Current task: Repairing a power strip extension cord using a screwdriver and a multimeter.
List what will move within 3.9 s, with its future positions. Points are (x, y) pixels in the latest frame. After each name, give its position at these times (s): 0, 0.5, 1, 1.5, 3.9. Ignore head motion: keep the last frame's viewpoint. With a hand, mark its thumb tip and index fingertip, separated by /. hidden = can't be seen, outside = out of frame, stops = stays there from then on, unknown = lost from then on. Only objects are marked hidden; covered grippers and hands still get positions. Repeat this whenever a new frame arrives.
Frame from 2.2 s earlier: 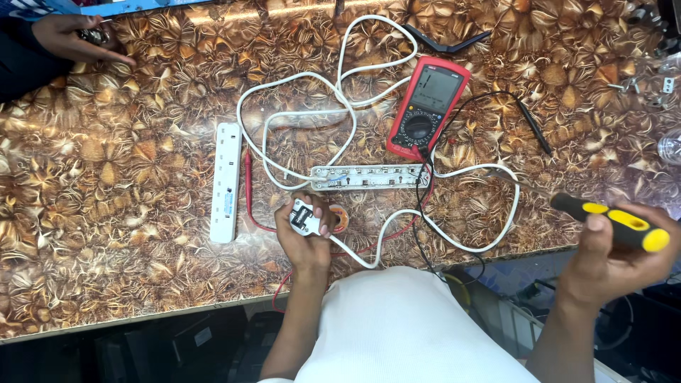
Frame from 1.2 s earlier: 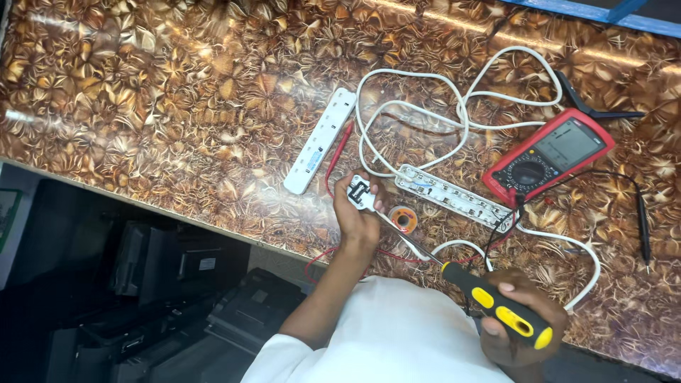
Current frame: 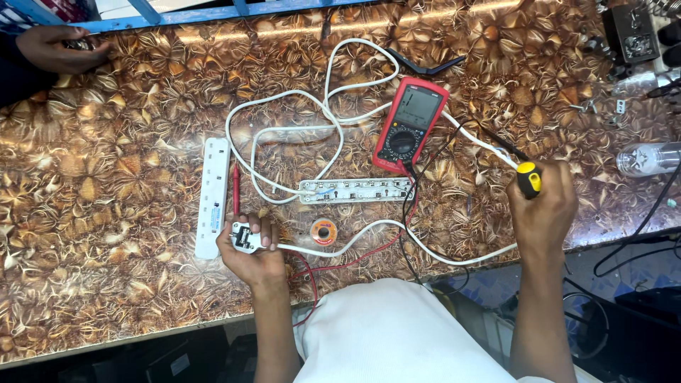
black and yellow screwdriver: (528, 179) (519, 168) (517, 169) (513, 169) (497, 203)
white plug with cord: (246, 237) (247, 240) (249, 237) (247, 241) (271, 237)
left hand: (231, 222)/(242, 225) (231, 225)/(244, 226) (234, 223)/(247, 223) (234, 225)/(246, 227) (255, 218)/(272, 219)
right hand: (520, 174)/(532, 169) (518, 157)/(525, 156) (514, 154)/(521, 155) (509, 153)/(518, 158) (535, 205)/(532, 186)

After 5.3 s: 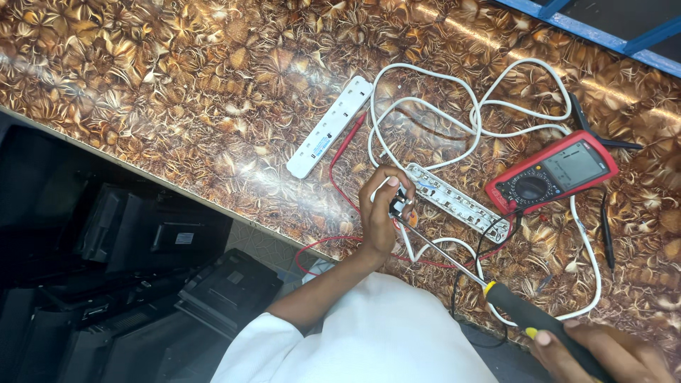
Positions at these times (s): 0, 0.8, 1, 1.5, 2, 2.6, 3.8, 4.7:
black and yellow screwdriver: (513, 305) (504, 312) (507, 312) (520, 299) (503, 315) (516, 318) (505, 337) (511, 331)
white plug with cord: (395, 202) (398, 204) (400, 205) (406, 203) (402, 205) (409, 218) (416, 224) (418, 225)
left hand: (397, 181)/(409, 190) (397, 183)/(408, 192) (398, 185)/(409, 193) (405, 186)/(416, 193) (402, 187)/(414, 195) (409, 200)/(419, 207) (417, 203)/(424, 213) (419, 206)/(426, 214)
right hand: (549, 357)/(537, 327) (534, 371)/(523, 336) (536, 364)/(533, 323) (551, 346)/(562, 313) (511, 370)/(524, 337) (509, 354)/(538, 335) outside/(520, 369) (513, 363)/(544, 344)

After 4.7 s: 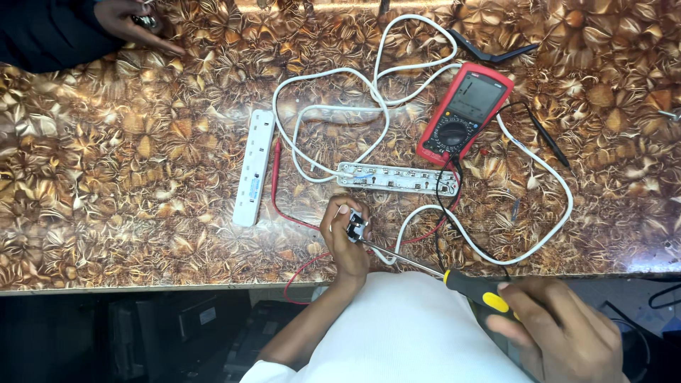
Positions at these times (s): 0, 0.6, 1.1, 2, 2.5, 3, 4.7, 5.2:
black and yellow screwdriver: (471, 287) (475, 279) (468, 283) (469, 272) (467, 274) (486, 277) (518, 247) (504, 250)
white plug with cord: (355, 227) (359, 226) (353, 227) (354, 225) (353, 225) (362, 222) (347, 209) (350, 208)
left hand: (348, 209)/(358, 213) (353, 210)/(361, 212) (348, 213)/(358, 216) (350, 213)/(358, 213) (347, 213)/(355, 211) (354, 204)/(365, 211) (316, 186)/(361, 197) (321, 183)/(363, 197)
right hand: (485, 317)/(502, 287) (496, 308)/(507, 290) (511, 329)/(496, 299) (496, 296)/(503, 256) (501, 296)/(497, 282) (504, 299)/(534, 269) (593, 257)/(568, 241) (584, 274)/(567, 248)

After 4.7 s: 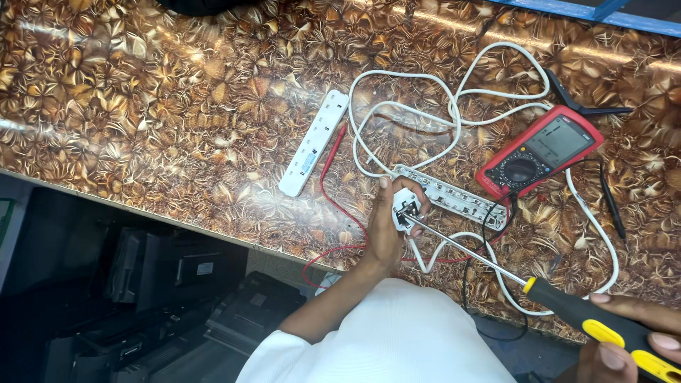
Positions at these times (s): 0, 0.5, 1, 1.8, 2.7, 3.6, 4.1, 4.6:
black and yellow screwdriver: (555, 301) (543, 299) (538, 303) (526, 305) (507, 297) (499, 296) (514, 296) (497, 309)
white plug with cord: (405, 210) (408, 210) (408, 211) (413, 217) (411, 229) (409, 230) (413, 231) (405, 229)
left hand: (384, 178)/(421, 203) (388, 177)/(423, 204) (390, 184)/(424, 206) (396, 189)/(428, 211) (393, 201)/(425, 222) (393, 201)/(423, 222) (395, 201)/(426, 223) (387, 200)/(419, 218)
right hand: (637, 335)/(612, 311) (624, 348)/(612, 318) (611, 350)/(596, 323) (549, 349)/(578, 307) (529, 343)/(523, 313) (515, 332)/(529, 303) (520, 335)/(539, 298) (513, 350)/(535, 330)

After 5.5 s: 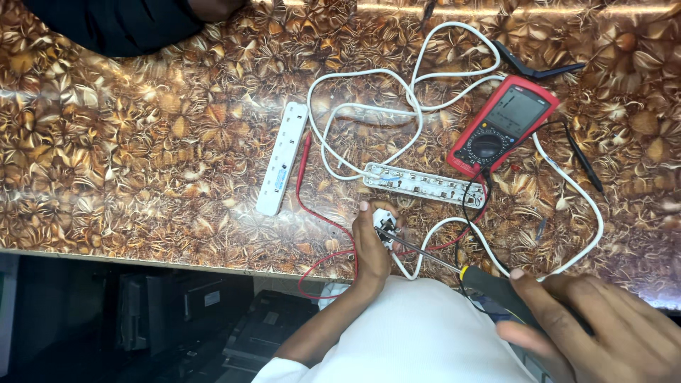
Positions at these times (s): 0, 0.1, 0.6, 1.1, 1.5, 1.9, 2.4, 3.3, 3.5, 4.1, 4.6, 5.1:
black and yellow screwdriver: (491, 286) (482, 280) (486, 280) (485, 279) (481, 284) (482, 284) (479, 277) (492, 269) (499, 267) (505, 288) (535, 277) (527, 275)
white plug with cord: (384, 226) (379, 223) (384, 224) (380, 224) (378, 224) (376, 224) (372, 221) (372, 221) (377, 222) (380, 228) (374, 227) (370, 229)
left hand: (360, 202)/(393, 214) (358, 202)/(391, 215) (362, 202)/(395, 214) (358, 203)/(391, 214) (355, 204)/(387, 213) (355, 204)/(386, 213) (352, 203)/(384, 210) (354, 202)/(384, 211) (359, 204)/(388, 214) (361, 211)/(390, 219) (351, 210)/(385, 216) (352, 211)/(379, 219)
right hand: (491, 316)/(511, 272) (501, 320)/(507, 295) (508, 318)/(514, 283) (499, 308)/(509, 277) (516, 320)/(489, 304) (506, 325)/(517, 287) (523, 329)/(505, 292) (524, 300)/(531, 266) (533, 294)/(541, 259) (535, 322)/(548, 278) (588, 309)/(602, 299) (576, 302)/(587, 289)

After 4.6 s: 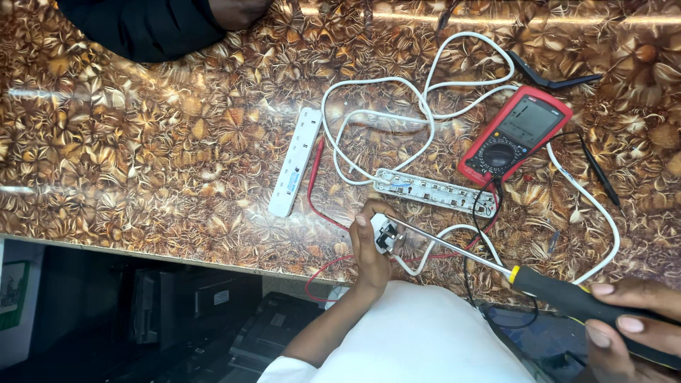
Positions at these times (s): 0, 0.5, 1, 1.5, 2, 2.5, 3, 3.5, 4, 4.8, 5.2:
black and yellow screwdriver: (545, 289) (536, 287) (537, 285) (541, 278) (542, 282) (536, 281) (535, 279) (523, 285) (525, 278) (525, 275) (527, 272)
left hand: (361, 215)/(394, 222) (362, 216)/(389, 225) (365, 222)/(389, 223) (388, 224)/(395, 229) (391, 218)/(397, 227) (387, 219)/(401, 222) (385, 218)/(401, 221) (359, 229)/(396, 221) (362, 226)/(399, 222) (363, 222)/(399, 219) (365, 219)/(398, 218)
right hand: (599, 324)/(614, 314) (586, 316)/(598, 303) (579, 316)/(591, 272) (608, 311)/(598, 292) (605, 318)/(591, 281) (582, 318)/(609, 284) (596, 310)/(587, 270) (579, 328)/(579, 291) (581, 317)/(573, 275) (576, 314)/(568, 294) (563, 308)/(563, 283)

